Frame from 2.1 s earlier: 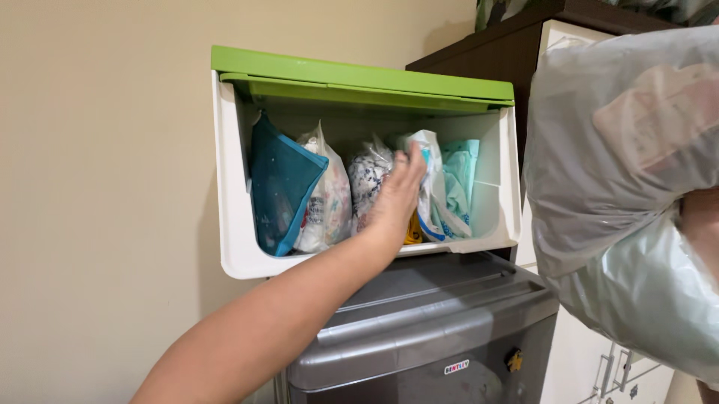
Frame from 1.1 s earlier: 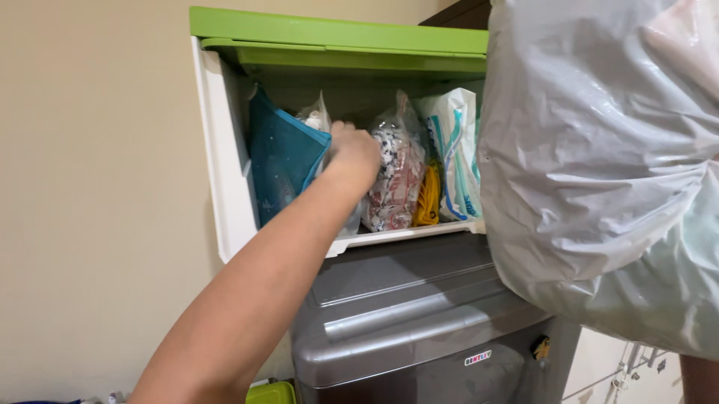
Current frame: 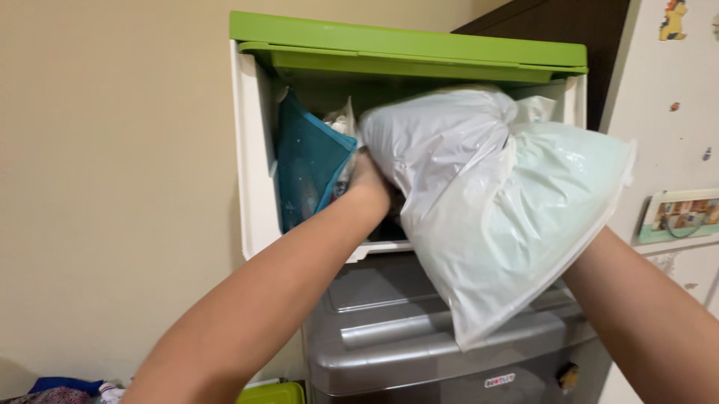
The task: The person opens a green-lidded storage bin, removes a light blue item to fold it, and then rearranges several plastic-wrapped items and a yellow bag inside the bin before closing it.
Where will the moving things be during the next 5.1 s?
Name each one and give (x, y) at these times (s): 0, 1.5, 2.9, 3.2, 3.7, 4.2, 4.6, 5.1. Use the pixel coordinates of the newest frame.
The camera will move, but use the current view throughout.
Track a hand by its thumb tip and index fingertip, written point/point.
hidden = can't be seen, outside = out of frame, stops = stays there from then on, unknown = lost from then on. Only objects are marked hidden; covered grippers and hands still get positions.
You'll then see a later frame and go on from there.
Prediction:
large frosted zip bag of clothes: (489, 196) (460, 175) (430, 165) (439, 158) (436, 144) (424, 156) (422, 169) (396, 208)
clear bag of cream printed cloth: (343, 135) (365, 199) (316, 121) (325, 129) (330, 149) (326, 155) (338, 151) (337, 153)
left hand: (408, 180)/(412, 157) (370, 137)/(378, 124) (358, 155)/(357, 144) (374, 156)/(368, 141) (360, 163)/(344, 143) (354, 136)/(344, 159) (354, 145)/(386, 141) (403, 243)/(396, 235)
right hand: (482, 161)/(483, 135) (461, 162)/(454, 135) (441, 175)/(430, 160) (441, 135)/(434, 120) (433, 126)/(430, 113) (474, 172)/(494, 97) (433, 180)/(465, 107) (385, 201)/(404, 190)

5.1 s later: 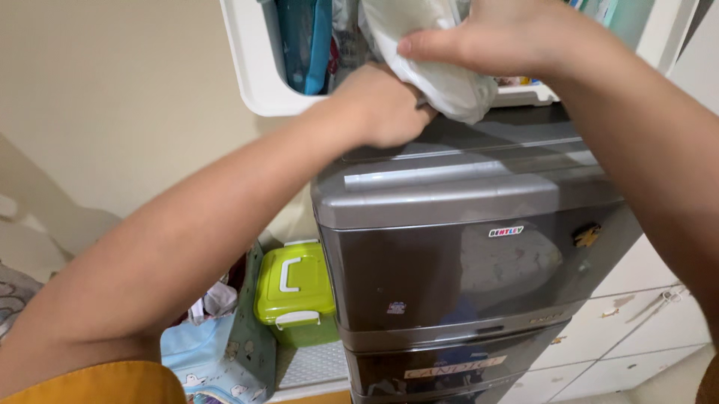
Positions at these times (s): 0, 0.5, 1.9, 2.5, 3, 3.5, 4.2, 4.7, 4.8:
large frosted zip bag of clothes: (433, 56) hidden outside outside outside outside outside outside outside
clear bag of floral cloth: (535, 54) (535, 54) (499, 19) (522, 15) outside outside outside (511, 46) (500, 41)
left hand: (437, 102)/(430, 96) (436, 109)/(412, 106) (430, 33)/(442, 27) (447, 87)/(468, 38) outside outside outside (553, 17)/(540, 9) outside

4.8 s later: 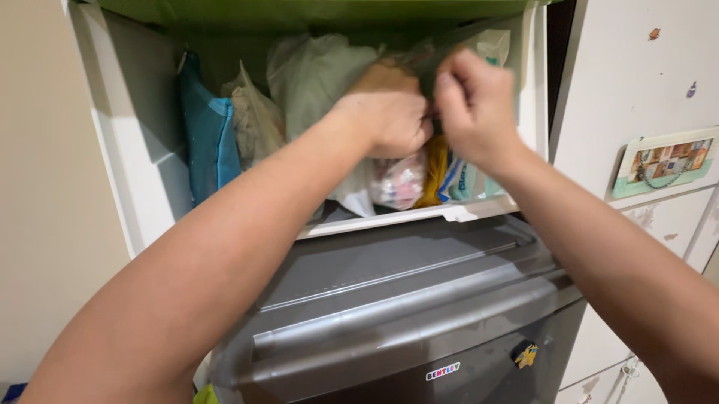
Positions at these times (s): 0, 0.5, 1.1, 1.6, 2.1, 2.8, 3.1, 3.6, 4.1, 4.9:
clear bag of floral cloth: (399, 163) (367, 124) (359, 125) (365, 124) (365, 124) (374, 121) (384, 117) (381, 131) stops
white and teal Sensi pads pack: (472, 146) (472, 146) (472, 146) (472, 146) (472, 146) (472, 146) (472, 146) (496, 118) (450, 122) (462, 112)
bunch of folded turquoise, red and yellow bags: (434, 174) (422, 179) (427, 182) (431, 179) (463, 156) (658, 127) (694, 127) outside outside outside
left hand: (428, 129)/(416, 130) (393, 151)/(388, 141) (395, 143)/(387, 138) (383, 162)/(383, 135) (388, 163)/(394, 138) (391, 167)/(390, 145) (417, 148)/(415, 126) (518, 138)/(545, 125) (444, 152)/(444, 143) (471, 157)/(503, 160)
right hand: (446, 76)/(447, 86) (417, 145)/(436, 117) (414, 136)/(421, 121) (411, 145)/(425, 134) (439, 137)/(475, 116) outside outside outside outside outside

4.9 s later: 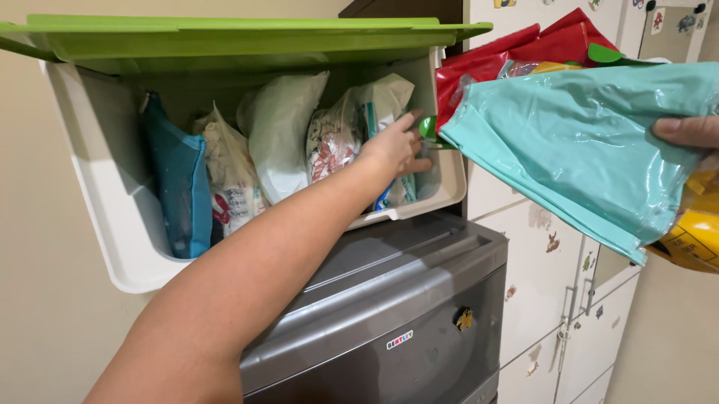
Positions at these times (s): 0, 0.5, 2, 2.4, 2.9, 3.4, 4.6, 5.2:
white and teal Sensi pads pack: (385, 129) (368, 138) (351, 135) (352, 139) (352, 136) (356, 133) stops
bunch of folded turquoise, red and yellow bags: (579, 140) (503, 152) (391, 142) (396, 157) (388, 149) (393, 151) (380, 142) (395, 165)
left hand: (397, 164)/(424, 164) (370, 166)/(370, 164) (369, 175)/(363, 176) (367, 178)/(363, 178) (368, 175)/(362, 173) (373, 174)/(367, 169) (372, 179)/(368, 180) (376, 184)/(371, 185)
right hand: (646, 131)/(636, 119) (540, 144)/(576, 119) (371, 112)/(378, 99) (364, 127)/(379, 117) (406, 108)/(420, 104) (393, 143)/(400, 136) (397, 178)/(393, 158) (366, 128)/(368, 121)

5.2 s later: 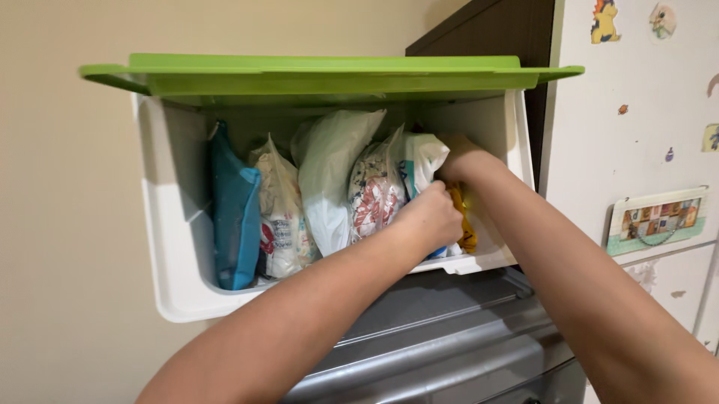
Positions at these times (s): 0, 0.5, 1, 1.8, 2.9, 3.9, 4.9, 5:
large frosted zip bag of clothes: (329, 176) (329, 176) (329, 176) (329, 176) (332, 145) (334, 163) stops
clear bag of floral cloth: (375, 191) (375, 191) (375, 191) (375, 191) (391, 207) (391, 196) stops
white and teal Sensi pads pack: (424, 174) (433, 171) (439, 191) (439, 191) (452, 199) (452, 184) (451, 192) (451, 192)
left hand: (437, 229)/(431, 230) (449, 226)/(451, 223) (421, 259)/(411, 254) (418, 278)/(410, 279) (404, 205)/(402, 151) (462, 269)/(458, 251) (411, 273)/(394, 269) (409, 278)/(391, 274)
right hand: (431, 165)/(434, 158) (412, 151)/(415, 149) (472, 189)/(477, 192) (432, 172)/(441, 167) (445, 146)/(460, 131) (481, 249)/(485, 250) (472, 232)/(472, 224) (471, 202)/(474, 188)

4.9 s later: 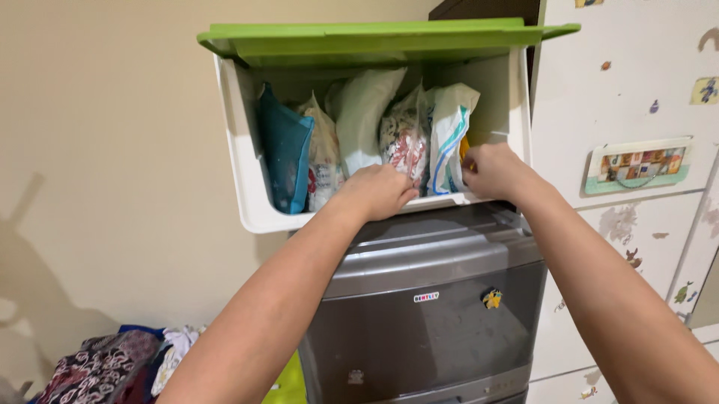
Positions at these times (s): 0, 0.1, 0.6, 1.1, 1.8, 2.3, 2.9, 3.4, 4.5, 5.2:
teal zip pouch: (284, 151) (284, 151) (284, 151) (284, 151) (282, 143) (287, 143) (298, 119) (287, 137) (281, 113) (282, 124)
clear bag of floral cloth: (403, 140) (403, 140) (394, 140) (381, 149) (372, 135) stops
white and teal Sensi pads pack: (449, 137) (449, 137) (437, 114) (408, 124) (366, 130) stops
clear bag of cream printed cloth: (322, 157) (322, 157) (322, 157) (322, 157) (322, 157) (322, 157) (322, 157) (322, 157) (323, 173) (334, 167)
left hand: (416, 194)/(405, 194) (414, 196)/(402, 197) (395, 210)/(380, 202) (396, 203)/(373, 208) (347, 213)/(355, 209) (346, 215)/(350, 216) (361, 215)/(352, 222) (353, 212)/(359, 212) (286, 139)/(290, 114) (306, 162)/(303, 156)
right hand: (466, 169)/(467, 163) (463, 143)/(467, 133) (374, 150)/(388, 110) (366, 123)/(371, 98) (261, 152)/(265, 133) (272, 122)/(284, 124) (304, 90)/(313, 94) (267, 113)/(277, 110) (302, 172)/(299, 151) (324, 161)/(320, 145)

